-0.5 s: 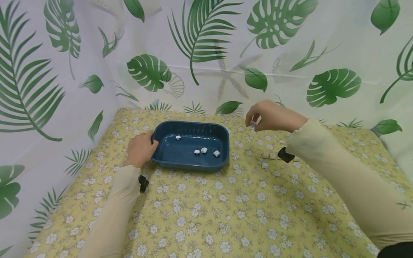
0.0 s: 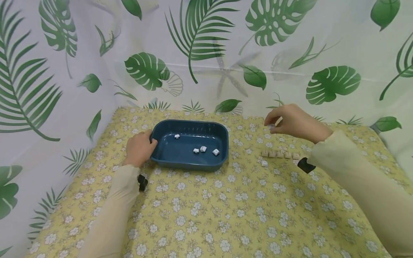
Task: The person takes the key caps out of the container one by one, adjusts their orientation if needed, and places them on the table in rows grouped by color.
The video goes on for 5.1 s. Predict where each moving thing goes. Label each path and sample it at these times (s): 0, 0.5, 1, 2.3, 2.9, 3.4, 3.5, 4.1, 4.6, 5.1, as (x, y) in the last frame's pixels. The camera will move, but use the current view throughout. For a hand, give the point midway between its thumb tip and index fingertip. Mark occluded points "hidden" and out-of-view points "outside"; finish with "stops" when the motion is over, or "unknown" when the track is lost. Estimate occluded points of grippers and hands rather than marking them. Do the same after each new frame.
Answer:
white key cap: (272, 127) (286, 140) (284, 152) (272, 164) stops
right hand: (268, 130) (283, 142) (283, 153) (273, 163) (273, 163) (274, 163) (275, 162) (283, 133) (250, 111) (210, 117)

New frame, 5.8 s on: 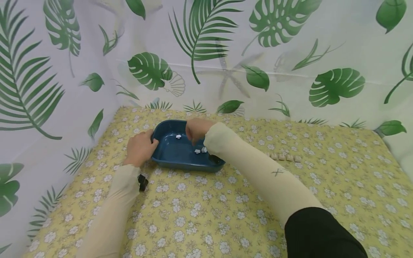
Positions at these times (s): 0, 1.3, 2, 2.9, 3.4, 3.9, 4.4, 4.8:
white key cap: (197, 151) (194, 151) (188, 146) (204, 133) (222, 132) (253, 135) (280, 146) (288, 158)
right hand: (200, 142) (202, 150) (196, 146) (210, 136) (225, 134) (253, 138) (279, 147) (287, 158)

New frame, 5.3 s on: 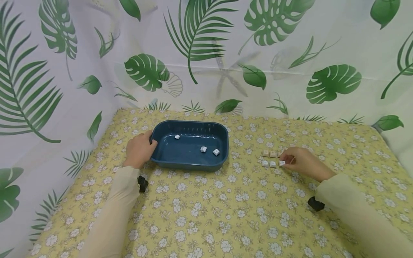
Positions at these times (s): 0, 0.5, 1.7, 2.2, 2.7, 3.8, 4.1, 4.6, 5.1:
right hand: (281, 162) (280, 163) (286, 153) (277, 131) (242, 117) (203, 142) (207, 147) stops

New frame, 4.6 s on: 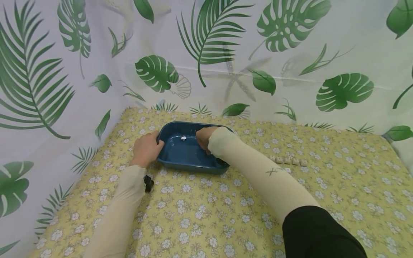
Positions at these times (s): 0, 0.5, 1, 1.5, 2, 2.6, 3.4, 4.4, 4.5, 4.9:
white key cap: (208, 151) (206, 150) (205, 148) (199, 141) (209, 136) (242, 136) (274, 142) (294, 153) (296, 155) (303, 164)
right hand: (214, 151) (212, 150) (212, 149) (206, 143) (214, 139) (242, 140) (273, 145) (291, 153) (292, 155) (299, 162)

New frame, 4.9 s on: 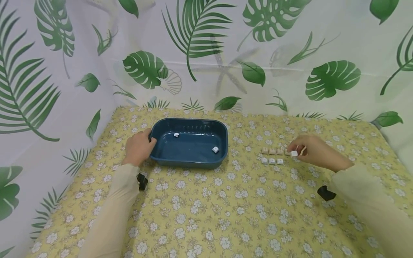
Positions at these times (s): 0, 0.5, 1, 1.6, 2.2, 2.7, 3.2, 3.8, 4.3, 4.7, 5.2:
white key cap: (294, 153) (293, 159) (293, 162) stops
right hand: (290, 153) (291, 158) (291, 160) (288, 161) (288, 161) (291, 159) (300, 140) (254, 114) (214, 119) (201, 128) (183, 134)

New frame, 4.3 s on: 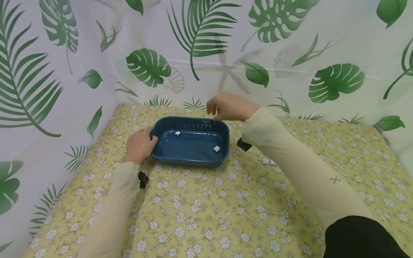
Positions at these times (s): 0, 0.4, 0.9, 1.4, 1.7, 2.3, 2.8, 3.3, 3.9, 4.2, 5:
white key cap: (177, 133) (177, 133) (177, 133) hidden hidden hidden (177, 138) (174, 133) (174, 126) (186, 128) (214, 129)
right hand: (216, 119) (203, 128) (185, 133) (185, 135) (184, 135) (185, 137) (185, 138) (182, 134) (182, 127) (192, 129) (215, 135)

